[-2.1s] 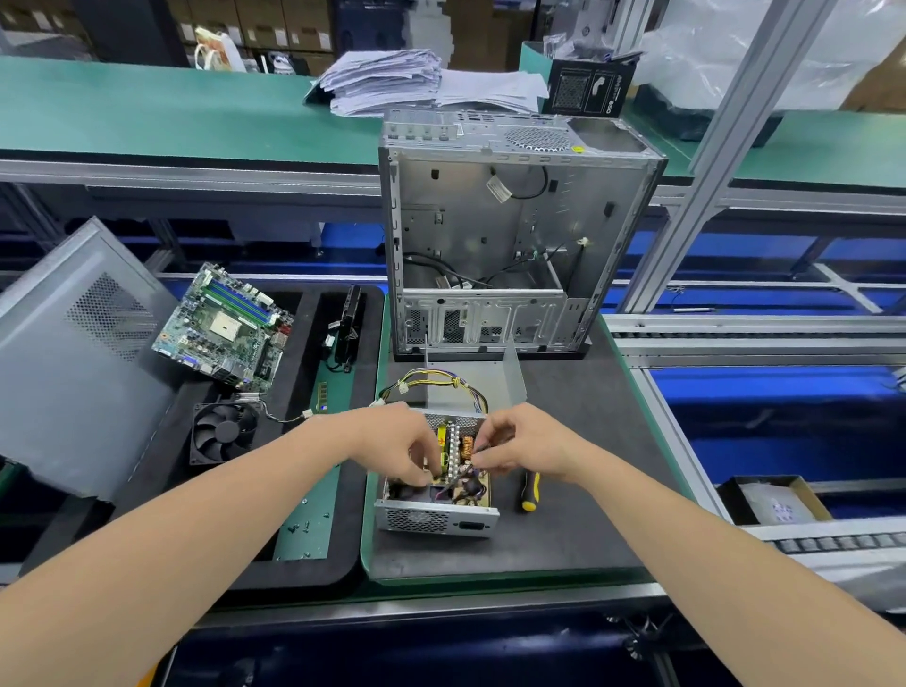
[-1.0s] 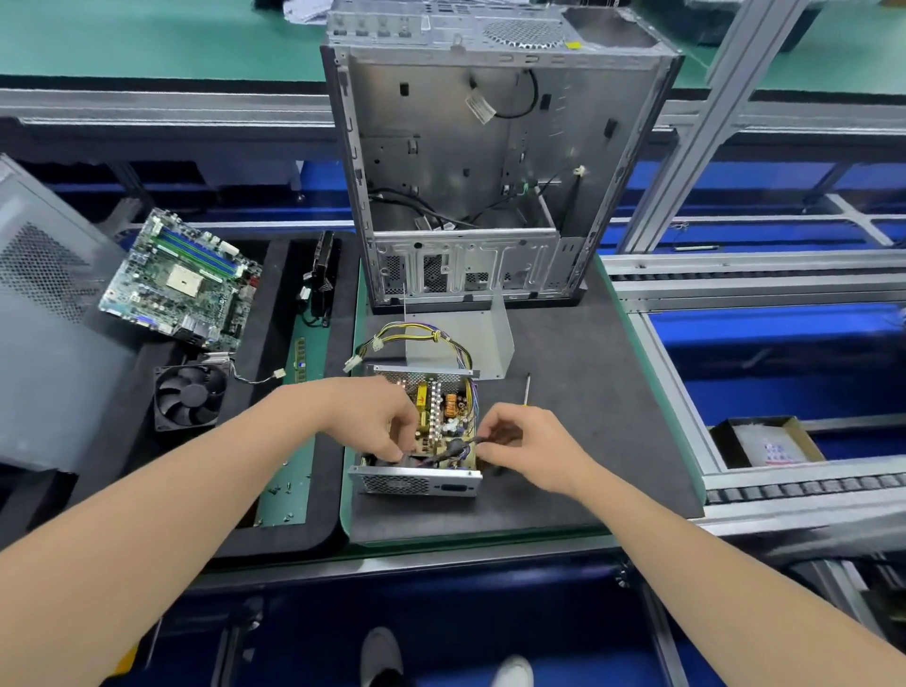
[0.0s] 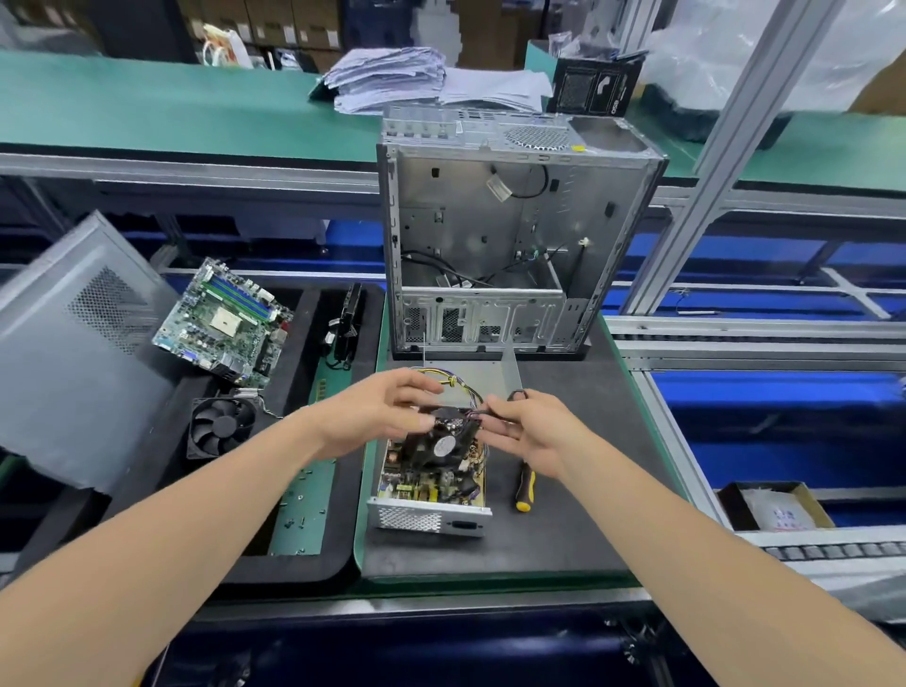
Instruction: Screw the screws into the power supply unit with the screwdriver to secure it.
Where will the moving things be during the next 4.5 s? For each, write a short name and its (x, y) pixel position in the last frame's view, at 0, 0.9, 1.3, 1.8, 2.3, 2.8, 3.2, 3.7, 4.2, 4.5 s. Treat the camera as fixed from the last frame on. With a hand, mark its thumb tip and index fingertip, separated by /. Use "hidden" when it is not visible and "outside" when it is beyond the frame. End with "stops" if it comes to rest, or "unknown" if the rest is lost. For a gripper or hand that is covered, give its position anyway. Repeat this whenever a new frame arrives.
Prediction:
small black power supply fan: (440, 443) (404, 487) (404, 492) (406, 493) (407, 493) (407, 494) hidden hidden hidden hidden
left hand: (437, 421)/(441, 395) (434, 482)/(452, 459) (416, 490)/(430, 474) (404, 488)/(424, 486) (404, 483)/(426, 484) (451, 457)/(459, 459) (466, 465)/(480, 478) (456, 464)/(474, 480) (477, 484)/(475, 477) (470, 478)/(479, 478)
right hand: (488, 406)/(515, 403) (476, 468)/(484, 478) (485, 484)/(493, 486) (500, 499)/(493, 492) (488, 494)/(490, 482) (495, 501)/(492, 488) (495, 506)/(500, 493) (501, 498)/(496, 487) (490, 485)/(489, 472) (489, 504)/(491, 490)

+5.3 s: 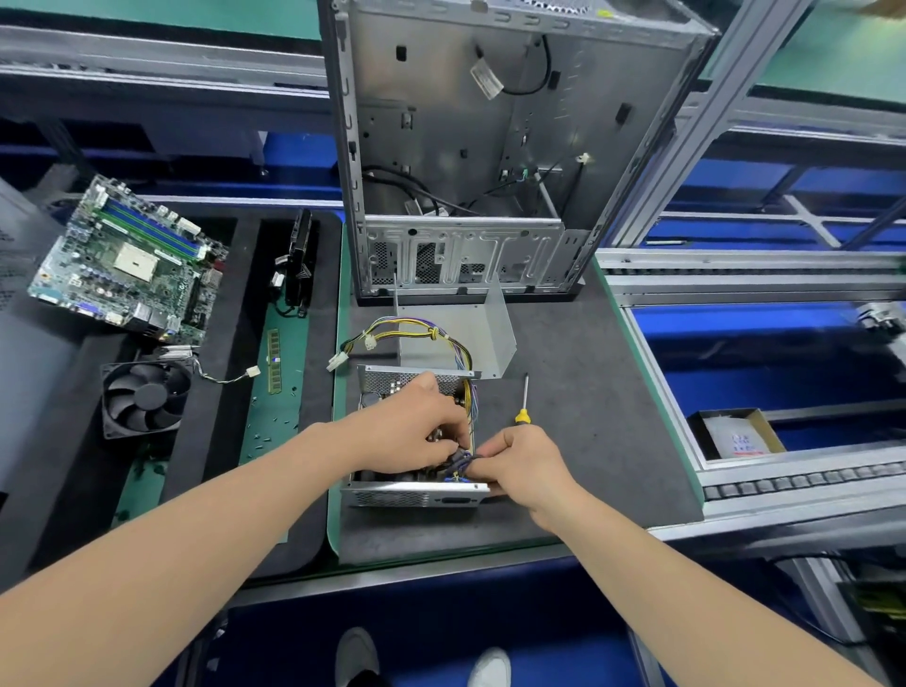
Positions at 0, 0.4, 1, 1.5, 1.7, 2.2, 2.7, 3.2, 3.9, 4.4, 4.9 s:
open metal power supply unit: (418, 452) (418, 452) (418, 452) (418, 452) (418, 452) (418, 452) (418, 452) (418, 452) (418, 452) (427, 438) (440, 443)
left hand: (454, 442)/(468, 448) (457, 440)/(470, 445) (460, 439)/(470, 439) (459, 440)/(464, 439) (458, 438)/(464, 440) (457, 435)/(463, 441) (454, 437)/(461, 442) (453, 437)/(459, 444) (447, 436)/(456, 442) (437, 503)/(429, 463) (465, 495)/(443, 480)
right hand: (468, 474)/(476, 467) (473, 472)/(479, 458) (470, 469)/(476, 450) (467, 469)/(469, 439) (471, 469)/(468, 439) (467, 470)/(464, 435) (467, 472)/(466, 438) (471, 473)/(470, 437) (470, 469)/(467, 438) (503, 396)/(497, 395) (505, 367)/(489, 362)

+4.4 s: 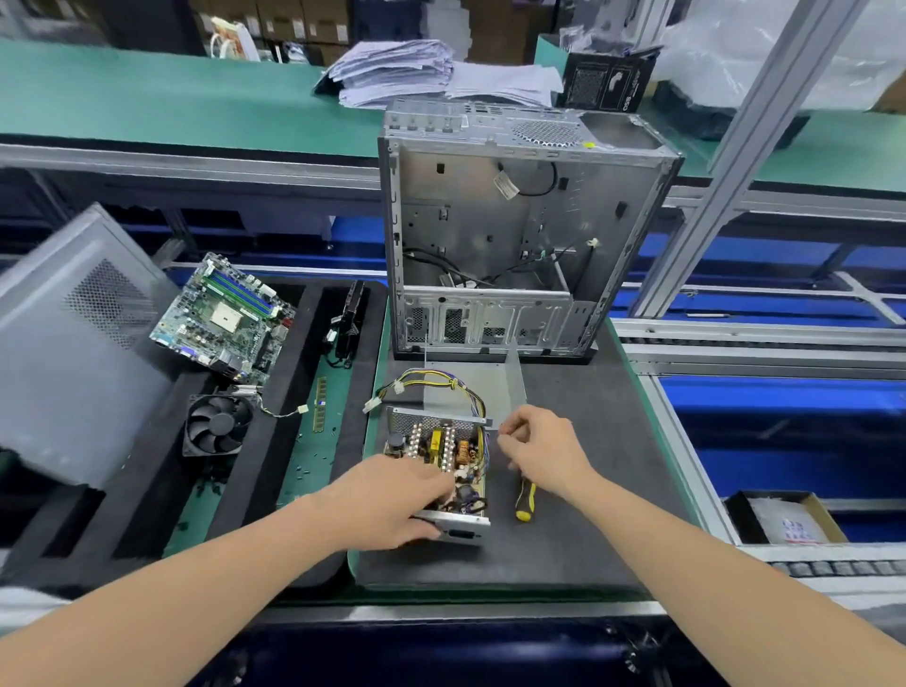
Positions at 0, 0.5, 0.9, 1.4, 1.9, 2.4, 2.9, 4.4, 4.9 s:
open metal power supply unit: (440, 475) (451, 481) (443, 488) (447, 476) (452, 474) (471, 488) (464, 497) (452, 521) (457, 525)
left hand: (443, 532)/(439, 496) (467, 526)/(450, 511) (454, 548)/(432, 529) (452, 519)/(423, 500) (466, 462)/(432, 465) (508, 515)/(492, 503) (482, 556)/(467, 536) (415, 457)/(427, 448) (484, 584)/(487, 455)
right hand: (510, 442)/(505, 441) (513, 417)/(500, 412) (478, 415)/(482, 422) (478, 389)/(482, 396) (416, 391)/(420, 375) (452, 415)/(457, 398) (447, 464)/(461, 419) (455, 495)/(457, 408) (523, 503)/(542, 490)

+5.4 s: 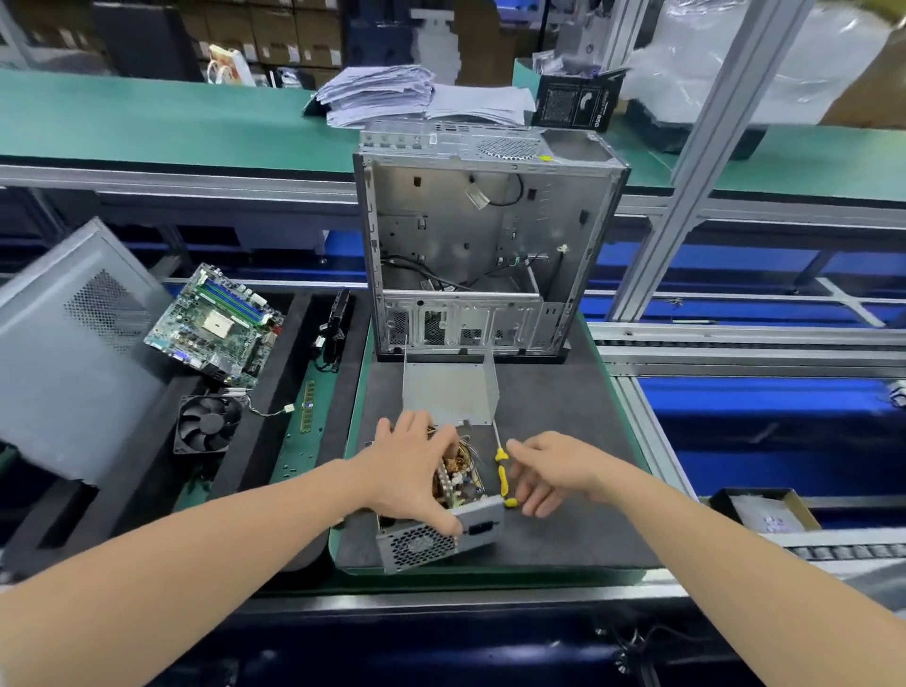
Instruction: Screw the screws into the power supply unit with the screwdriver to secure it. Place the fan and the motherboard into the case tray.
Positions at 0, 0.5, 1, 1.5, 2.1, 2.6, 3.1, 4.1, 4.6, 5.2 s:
open metal power supply unit: (442, 506) (434, 455) (434, 447) (419, 449) (420, 446) (420, 445) (420, 445) (419, 445) (421, 434) (421, 434)
yellow and black screwdriver: (504, 473) (505, 481) (505, 481) (505, 481) (505, 481) (505, 481) (505, 481) (505, 469) (488, 346) (281, 388)
small black power supply fan: hidden (435, 457) (408, 451) (390, 468) (375, 460) (407, 444) (423, 437) stops
left hand: (457, 531)/(446, 458) (439, 417)/(419, 431) (429, 407)/(433, 432) (380, 461)/(390, 462) (378, 439)/(385, 435) (394, 418)/(411, 423) (400, 427)/(418, 416) (389, 431)/(397, 435) (308, 417)/(313, 418) (179, 446)/(193, 439)
right hand: (507, 442)/(515, 481) (468, 432)/(471, 431) (459, 405)/(466, 401) (445, 404)/(454, 407) (447, 404)/(452, 412) (447, 402)/(452, 412) (449, 403)/(453, 412) (499, 463)/(506, 459) (484, 350)/(476, 338) (281, 396)/(281, 393)

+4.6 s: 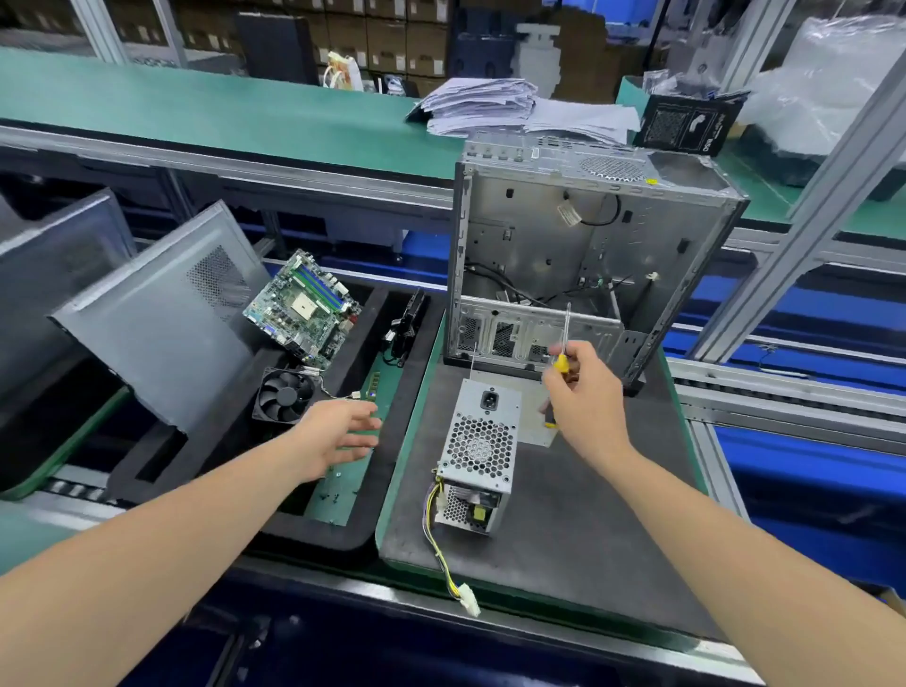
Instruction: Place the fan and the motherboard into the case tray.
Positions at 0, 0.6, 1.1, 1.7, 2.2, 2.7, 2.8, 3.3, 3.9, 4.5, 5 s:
yellow and black screwdriver: (562, 368) (341, 375) (377, 396) (415, 380) (403, 404) (403, 404) (403, 404) (403, 404) (394, 385) (446, 296) (523, 308)
small screw: hidden hidden hidden hidden hidden hidden hidden (348, 385) (352, 383) (419, 350) (468, 353)
left hand: (373, 408)/(377, 410) (256, 415)/(268, 410) (270, 415)/(282, 414) (270, 402)/(285, 400) (251, 401)/(264, 396) (255, 401)/(266, 398) (279, 406)/(288, 401) (340, 387)/(339, 386) (343, 378)/(344, 377) (404, 354)/(410, 348) (459, 365)/(466, 360)
right hand: (555, 371)/(549, 359) (350, 385)/(351, 382) (390, 406)/(392, 402) (424, 407)/(439, 397) (362, 448)/(353, 443) (347, 437)/(342, 441) (336, 419)/(333, 438) (353, 383)/(345, 398) (405, 410)/(413, 394) (472, 286)/(475, 297) (535, 297)/(533, 305)

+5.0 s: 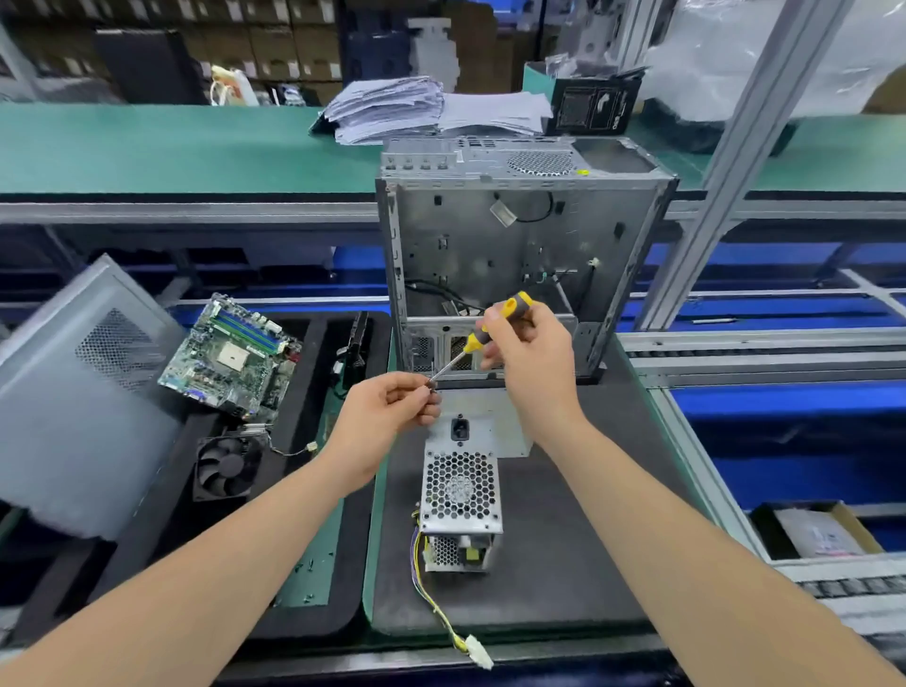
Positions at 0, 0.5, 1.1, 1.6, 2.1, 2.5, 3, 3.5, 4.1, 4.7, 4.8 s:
yellow and black screwdriver: (484, 333) (482, 328) (467, 352) (460, 370) (456, 374) (467, 377) (447, 381) (432, 382) (401, 382) stops
small screw: (430, 382) (438, 387) (428, 414) (428, 434) (430, 436) (437, 439) (422, 439) (417, 445) stops
left hand: (423, 397)/(430, 390) (423, 396)/(434, 390) (405, 414)/(421, 401) (432, 479)/(455, 475) (440, 475)/(453, 454) (436, 470)/(449, 449) (435, 476)/(449, 454) (433, 477)/(444, 458) (433, 477)/(450, 460) (434, 458)/(448, 463) (434, 458)/(448, 463)
right hand: (493, 314)/(491, 321) (479, 315)/(486, 316) (477, 332)/(492, 343) (471, 349)/(490, 356) (466, 358)/(483, 361) (475, 362)/(493, 366) (457, 367)/(476, 370) (439, 377)/(456, 372) (399, 401)/(413, 376) (415, 394)/(402, 381) (401, 393)/(416, 380)

